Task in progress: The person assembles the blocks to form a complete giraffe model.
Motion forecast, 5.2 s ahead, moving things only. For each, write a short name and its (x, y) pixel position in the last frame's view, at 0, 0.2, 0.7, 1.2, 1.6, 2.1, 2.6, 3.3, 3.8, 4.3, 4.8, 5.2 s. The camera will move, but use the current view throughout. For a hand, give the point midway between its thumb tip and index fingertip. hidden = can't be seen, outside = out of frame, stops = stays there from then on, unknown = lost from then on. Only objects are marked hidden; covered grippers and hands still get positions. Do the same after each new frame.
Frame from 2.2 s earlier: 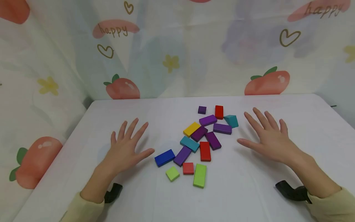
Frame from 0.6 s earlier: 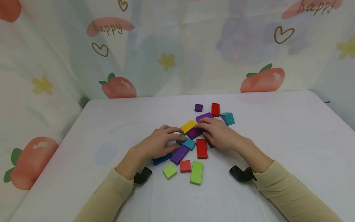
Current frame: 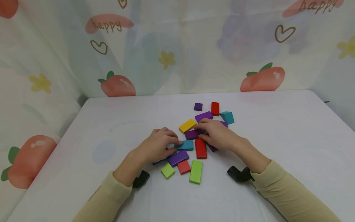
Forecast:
teal rectangular block: (185, 146) (184, 146) (182, 151) (179, 156) stops
dark purple rectangular block: (194, 134) (192, 135) (184, 142) (179, 147) stops
dark purple rectangular block: (212, 147) (213, 148) (212, 146) (212, 143) (212, 139) stops
red rectangular block: (201, 149) (200, 150) (200, 153) (202, 158) (201, 149) (201, 149) (201, 149) (201, 149) (201, 149) (201, 149) (201, 151) (198, 155)
lime green rectangular block: (196, 171) (196, 171) (196, 171) (196, 171) (196, 174) (197, 174) (196, 175) (228, 133) (241, 121) stops
violet rectangular block: (178, 158) (179, 159) (178, 163) (178, 167) stops
red square block: (184, 166) (184, 167) (183, 173) (183, 178) stops
blue rectangular block: (160, 162) (161, 159) (165, 154) (162, 158) stops
left hand: (186, 148) (185, 150) (183, 154) (181, 158) stops
right hand: (203, 134) (201, 134) (193, 140) (190, 146) (194, 159) (200, 174) (198, 177) (229, 137) (239, 122) (219, 134) (206, 153) (206, 158)

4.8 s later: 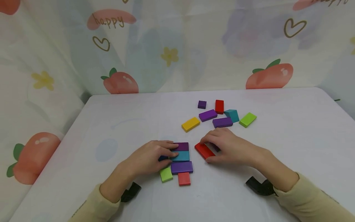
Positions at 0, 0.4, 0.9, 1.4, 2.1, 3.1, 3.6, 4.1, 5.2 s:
dark purple rectangular block: (215, 146) (215, 146) (215, 146) (217, 146) (205, 144) (198, 146) stops
right hand: (209, 152) (209, 158) (209, 158) (212, 151) (214, 146) (206, 155) (206, 154) (205, 154) (201, 132)

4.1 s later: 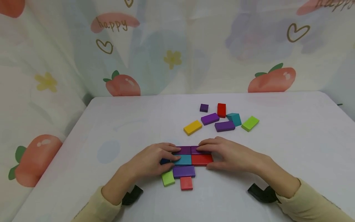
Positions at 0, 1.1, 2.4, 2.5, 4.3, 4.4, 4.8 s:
yellow rectangular block: (193, 128) (194, 131) (201, 136) (204, 141) (210, 177) stops
right hand: (207, 158) (204, 135) (205, 138) (208, 143) (212, 180) (213, 178) (213, 174)

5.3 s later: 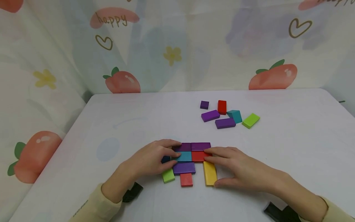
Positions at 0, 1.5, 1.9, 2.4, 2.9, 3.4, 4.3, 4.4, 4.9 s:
violet rectangular block: (184, 168) (186, 178) (183, 178) (176, 175) stops
red square block: (186, 180) (193, 189) stops
blue rectangular block: (166, 159) (154, 154) (161, 157) (163, 162) stops
left hand: (186, 160) (190, 181) (189, 181) (182, 179) (182, 179) (185, 166) stops
right hand: (214, 172) (214, 172) (214, 172) (213, 172) (214, 173) (214, 173) (211, 164) (211, 164) unknown

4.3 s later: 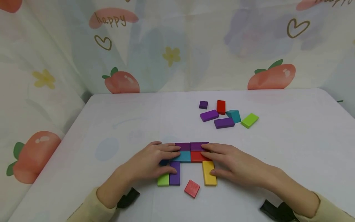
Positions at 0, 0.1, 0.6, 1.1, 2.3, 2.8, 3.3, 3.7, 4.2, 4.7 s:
lime green square block: (163, 180) (163, 180) (163, 180) (163, 180) (160, 193) (173, 196) (174, 193) stops
left hand: (186, 163) (186, 163) (186, 163) (186, 163) (166, 194) (178, 200) (179, 197) (181, 196) (187, 169) (186, 170)

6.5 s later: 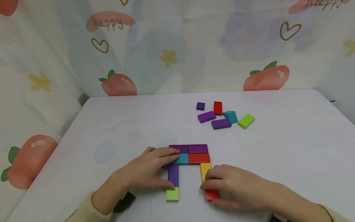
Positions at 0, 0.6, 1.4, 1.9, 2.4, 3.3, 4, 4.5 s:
right hand: (211, 197) (211, 202) (213, 197) (212, 184) (204, 167) (217, 134) (222, 129) (223, 136)

